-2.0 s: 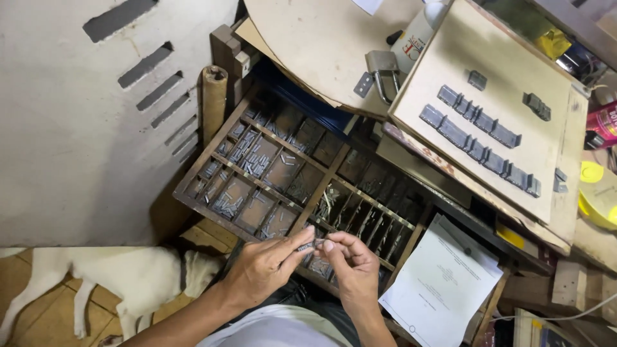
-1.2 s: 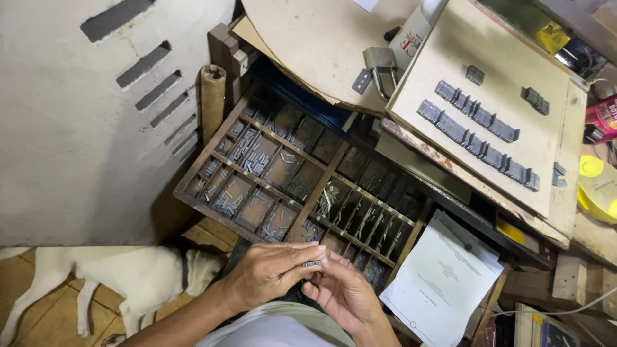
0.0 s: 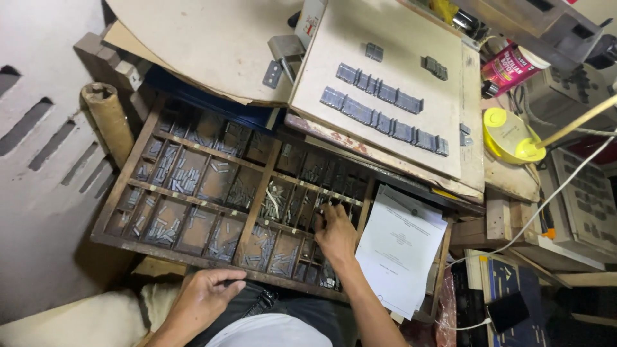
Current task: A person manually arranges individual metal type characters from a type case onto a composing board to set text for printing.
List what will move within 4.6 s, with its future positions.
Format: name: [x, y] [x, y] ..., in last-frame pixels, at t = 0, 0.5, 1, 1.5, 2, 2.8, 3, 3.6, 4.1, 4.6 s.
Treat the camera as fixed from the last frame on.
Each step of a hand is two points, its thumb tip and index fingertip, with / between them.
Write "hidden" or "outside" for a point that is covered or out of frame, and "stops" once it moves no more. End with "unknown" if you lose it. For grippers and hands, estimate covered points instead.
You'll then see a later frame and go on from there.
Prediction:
small row of metal type: [228, 282] [245, 287] [255, 279] [295, 263] [288, 272] [282, 273] [281, 268] [304, 273] [302, 274] [246, 285]
left hand: [243, 283]/[246, 274] [262, 288]/[266, 279] [273, 280]/[277, 273] [308, 266]/[308, 241] [297, 278]/[299, 252] [295, 277]/[296, 256] [292, 275]/[294, 252] [306, 282]/[312, 257] [304, 281]/[309, 261] [261, 284]/[264, 280]
right hand: [319, 217]/[322, 207] [328, 223]/[329, 212] [332, 218]/[331, 215] [342, 255]/[336, 256] [333, 250]/[328, 253] [328, 231]/[327, 232] [336, 236]/[333, 241] [318, 272]/[325, 266] [325, 276]/[318, 265] [323, 237]/[322, 228]

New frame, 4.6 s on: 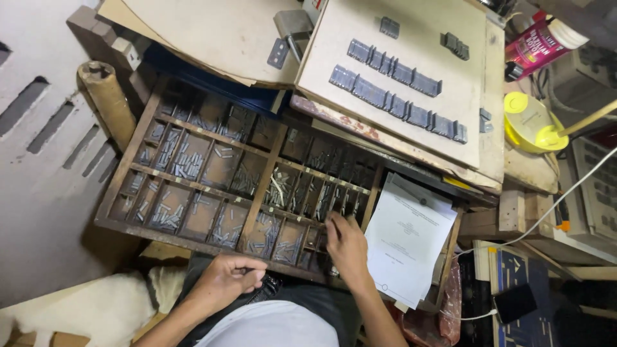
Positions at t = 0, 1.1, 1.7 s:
small row of metal type: [248, 271] [285, 263] [291, 269]
left hand: [263, 270]/[266, 267] [294, 269]/[297, 248] [294, 272]/[292, 257]
right hand: [326, 224]/[326, 214] [301, 261]/[299, 262] [307, 266]/[300, 266]

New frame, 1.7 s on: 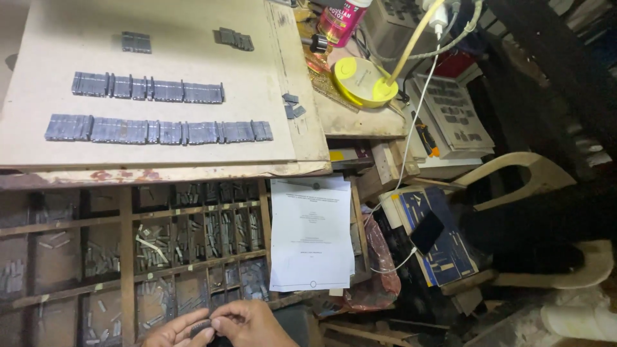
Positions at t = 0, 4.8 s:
small row of metal type: [202, 327] [257, 105]
right hand: [213, 318]/[206, 321] [252, 112]/[242, 93]

